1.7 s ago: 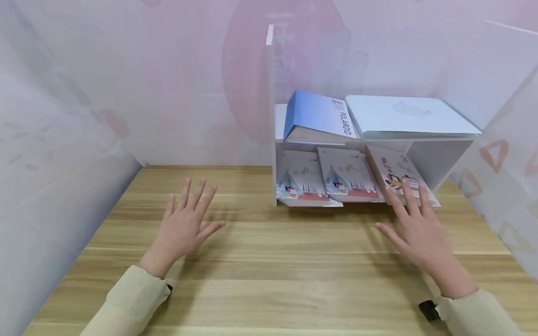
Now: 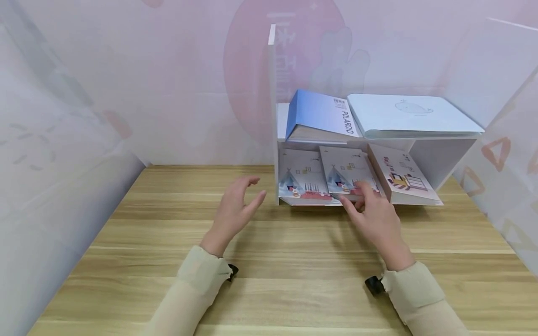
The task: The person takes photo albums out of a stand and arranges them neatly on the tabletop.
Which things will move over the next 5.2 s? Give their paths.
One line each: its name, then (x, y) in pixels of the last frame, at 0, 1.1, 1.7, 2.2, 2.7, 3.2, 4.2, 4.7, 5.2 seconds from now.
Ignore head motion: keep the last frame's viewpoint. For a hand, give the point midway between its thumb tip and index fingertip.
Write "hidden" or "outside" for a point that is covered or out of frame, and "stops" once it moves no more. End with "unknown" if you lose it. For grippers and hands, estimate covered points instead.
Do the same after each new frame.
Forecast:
left hand: (256, 185) (267, 188) (271, 192) (274, 191) stops
right hand: (339, 192) (328, 191) (326, 192) (325, 193) (323, 195) (322, 200) stops

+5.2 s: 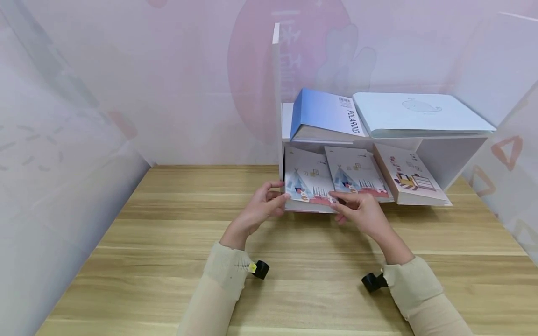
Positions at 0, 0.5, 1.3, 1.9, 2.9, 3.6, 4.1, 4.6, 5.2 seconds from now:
white photo album with blue tent illustration: (308, 176) (308, 176) (310, 175) (310, 178) (310, 191) (311, 199) (311, 203) (312, 208) (313, 213)
left hand: (280, 190) (279, 189) (279, 187) (278, 191) (278, 208) (278, 219) (278, 222) (278, 224) (278, 229)
right hand: (323, 200) (323, 199) (325, 199) (326, 204) (330, 212) (331, 218) (331, 221) (332, 225) (332, 232)

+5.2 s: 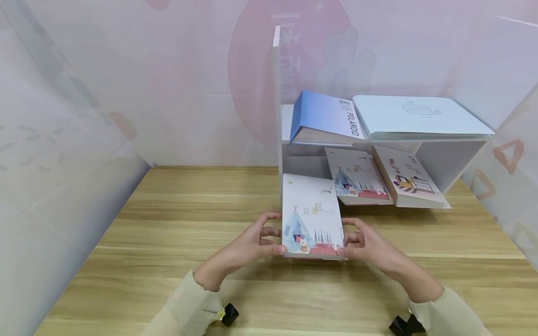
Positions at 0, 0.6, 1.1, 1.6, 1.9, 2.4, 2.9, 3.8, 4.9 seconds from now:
white photo album with blue tent illustration: (312, 215) (312, 220) (311, 223) (307, 225) (300, 224) (290, 224) (279, 227) (255, 230) (239, 213)
left hand: (277, 231) (277, 237) (275, 237) (271, 239) (265, 238) (254, 240) (243, 243) (218, 246) (201, 229)
right hand: (331, 234) (331, 238) (329, 240) (326, 243) (320, 241) (310, 242) (299, 243) (275, 245) (258, 230)

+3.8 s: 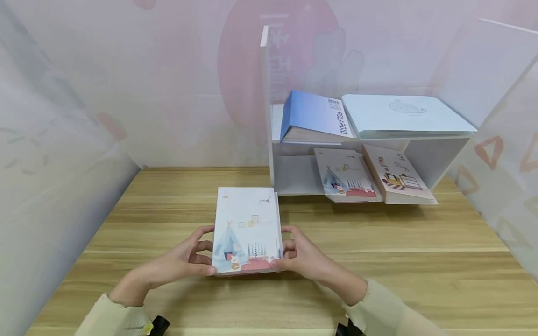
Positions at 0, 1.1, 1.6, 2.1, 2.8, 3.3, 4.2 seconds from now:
white photo album with blue tent illustration: (247, 230) (230, 213) (224, 203) (221, 191) (214, 185) stops
left hand: (210, 247) (192, 230) (187, 221) (184, 210) (179, 201) (179, 198) (184, 197)
right hand: (267, 245) (249, 230) (243, 219) (237, 209) (230, 202) stops

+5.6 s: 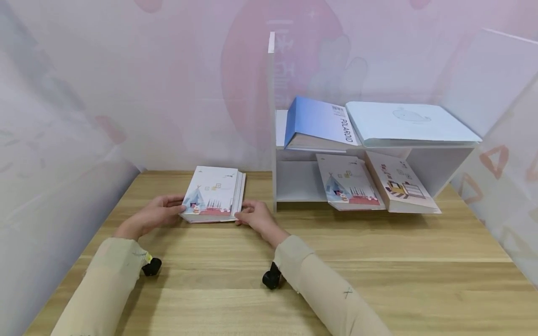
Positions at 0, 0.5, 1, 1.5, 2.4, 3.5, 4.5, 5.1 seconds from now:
left hand: (181, 201) (181, 200) (179, 188) (194, 174) (250, 181) (293, 191) (318, 197) (320, 196)
right hand: (231, 208) (234, 214) (243, 213) (265, 204) (309, 190) (366, 182) (368, 196) (362, 201)

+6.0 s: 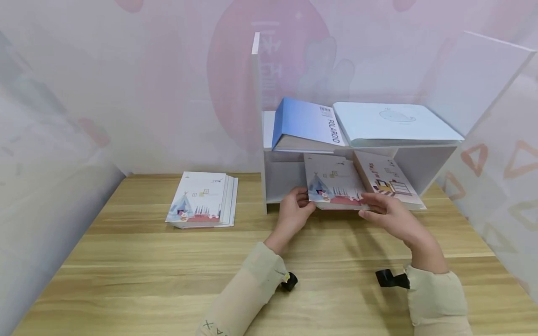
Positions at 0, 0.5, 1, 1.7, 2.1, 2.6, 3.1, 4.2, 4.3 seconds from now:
white photo album with blue tent illustration: (335, 180) (336, 183) (337, 185) (339, 187) stops

